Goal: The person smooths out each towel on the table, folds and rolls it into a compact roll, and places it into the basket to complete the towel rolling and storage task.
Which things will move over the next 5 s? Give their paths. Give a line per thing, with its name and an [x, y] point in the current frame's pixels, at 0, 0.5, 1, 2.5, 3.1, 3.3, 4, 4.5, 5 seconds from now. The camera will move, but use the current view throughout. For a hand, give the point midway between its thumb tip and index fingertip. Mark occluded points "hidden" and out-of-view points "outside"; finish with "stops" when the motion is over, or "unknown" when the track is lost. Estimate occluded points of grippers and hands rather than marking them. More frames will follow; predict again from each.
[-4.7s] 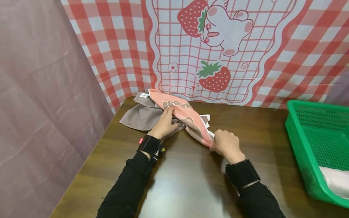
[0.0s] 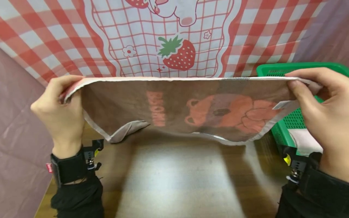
pink bear-print towel: [188, 108] [185, 129] [182, 152] [182, 140] [183, 139] [182, 139] [183, 138] [183, 142] [184, 142]

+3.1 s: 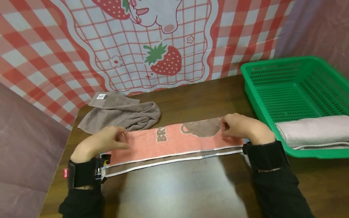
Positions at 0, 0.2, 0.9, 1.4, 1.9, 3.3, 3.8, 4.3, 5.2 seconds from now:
pink bear-print towel: [174, 142] [174, 142] [174, 141] [175, 145] [176, 145] [175, 145] [167, 148] [162, 153] [169, 152]
left hand: [134, 143] [142, 154] [139, 161] [141, 154] [167, 144] [204, 149] [194, 166] unknown
right hand: [226, 134] [225, 142] [228, 144] [224, 137] [229, 129] [180, 117] [160, 127] [157, 141] [190, 141]

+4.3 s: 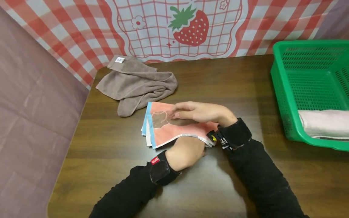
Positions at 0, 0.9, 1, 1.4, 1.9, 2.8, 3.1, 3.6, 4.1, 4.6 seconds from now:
pink bear-print towel: [179, 127] [184, 128] [184, 128] [184, 122] [190, 120] [203, 107] stops
right hand: [175, 116] [207, 119] [208, 120] [214, 119] [225, 109] [229, 92] [223, 92] [219, 97] [223, 102] [215, 94]

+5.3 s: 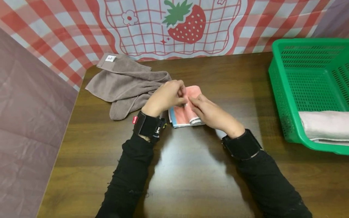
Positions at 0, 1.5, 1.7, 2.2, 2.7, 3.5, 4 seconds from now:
pink bear-print towel: [188, 108] [195, 113] [199, 114] [203, 111] [201, 112] [220, 122] [328, 147]
left hand: [189, 98] [202, 105] [201, 110] [201, 110] [201, 110] [208, 113] [262, 111]
right hand: [193, 103] [201, 109] [200, 112] [206, 110] [209, 109] [223, 105] [281, 107]

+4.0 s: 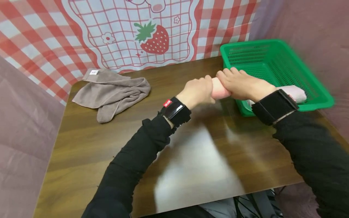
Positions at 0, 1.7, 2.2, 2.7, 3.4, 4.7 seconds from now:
pink bear-print towel: [219, 88] [273, 100] [252, 99] stops
left hand: [214, 94] [271, 100] [267, 87] [210, 75] [175, 104] [149, 99]

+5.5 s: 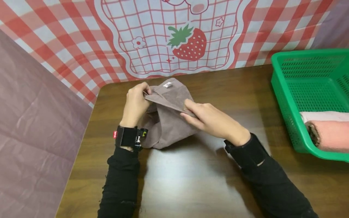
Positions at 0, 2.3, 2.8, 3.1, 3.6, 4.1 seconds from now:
grey-brown towel: [168, 114] [173, 108] [175, 125] [176, 134] [177, 119] [185, 125]
left hand: [152, 96] [11, 84] unknown

